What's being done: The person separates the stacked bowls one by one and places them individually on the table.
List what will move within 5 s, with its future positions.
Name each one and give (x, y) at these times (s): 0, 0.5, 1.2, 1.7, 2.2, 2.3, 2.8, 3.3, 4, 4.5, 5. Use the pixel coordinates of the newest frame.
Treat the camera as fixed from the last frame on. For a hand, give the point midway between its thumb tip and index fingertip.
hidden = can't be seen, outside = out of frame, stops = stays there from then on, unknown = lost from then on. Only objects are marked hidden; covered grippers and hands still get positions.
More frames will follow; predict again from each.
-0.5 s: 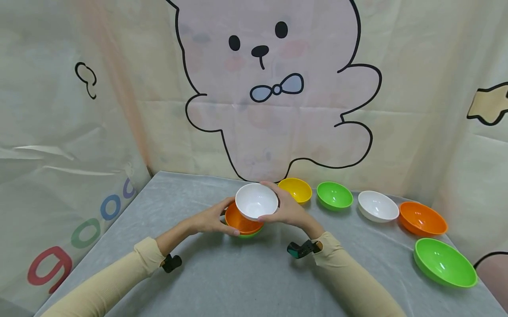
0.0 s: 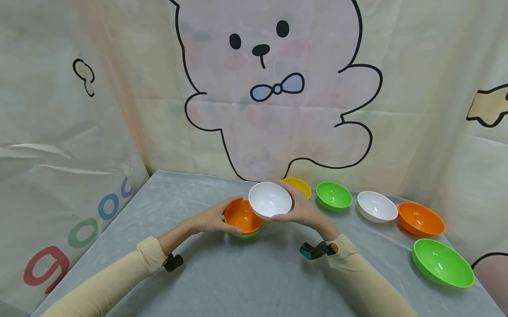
white plastic bowl: (270, 201) (281, 205) (306, 210) (323, 216) (339, 222) (342, 224) (358, 231) (371, 236) (381, 243) stops
right hand: (274, 200) (287, 205) (311, 210) (328, 214) (345, 221) (348, 222) (364, 230) (378, 235) (388, 242) (386, 239) (385, 240)

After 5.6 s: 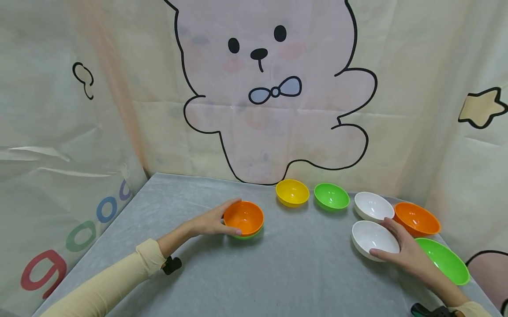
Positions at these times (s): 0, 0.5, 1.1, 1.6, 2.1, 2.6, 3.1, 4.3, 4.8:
right hand: (383, 234) (387, 225) (366, 211) (331, 201) (304, 197) (286, 200) (270, 203) (250, 217) (248, 217)

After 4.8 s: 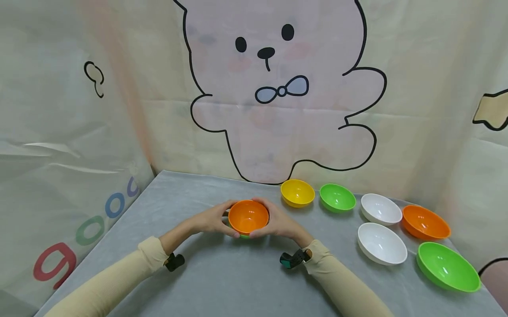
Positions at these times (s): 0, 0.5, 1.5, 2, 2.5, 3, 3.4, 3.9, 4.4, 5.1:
orange plastic bowl: (248, 217) (252, 212) (274, 206) (284, 207) (293, 210) (302, 214) (312, 219) (322, 224) (327, 226) (327, 226)
right hand: (252, 217) (257, 211) (278, 206) (289, 208) (298, 210) (308, 213) (318, 218) (328, 223) (333, 224) (334, 225)

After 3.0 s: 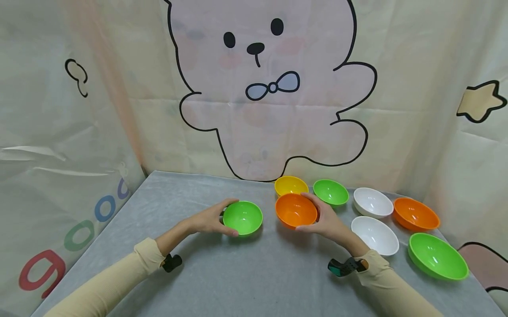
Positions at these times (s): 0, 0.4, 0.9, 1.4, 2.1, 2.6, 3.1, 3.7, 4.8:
orange plastic bowl: (296, 211) (306, 217) (316, 221) (321, 223) stops
green plastic bowl: (242, 218) (242, 218) (242, 218) (242, 218) (242, 218) (242, 218) (244, 219) (245, 219) (255, 217)
left hand: (241, 217) (240, 217) (241, 217) (241, 217) (241, 217) (241, 217) (243, 218) (244, 218) (254, 216)
right hand: (302, 211) (311, 215) (322, 220) (327, 221) stops

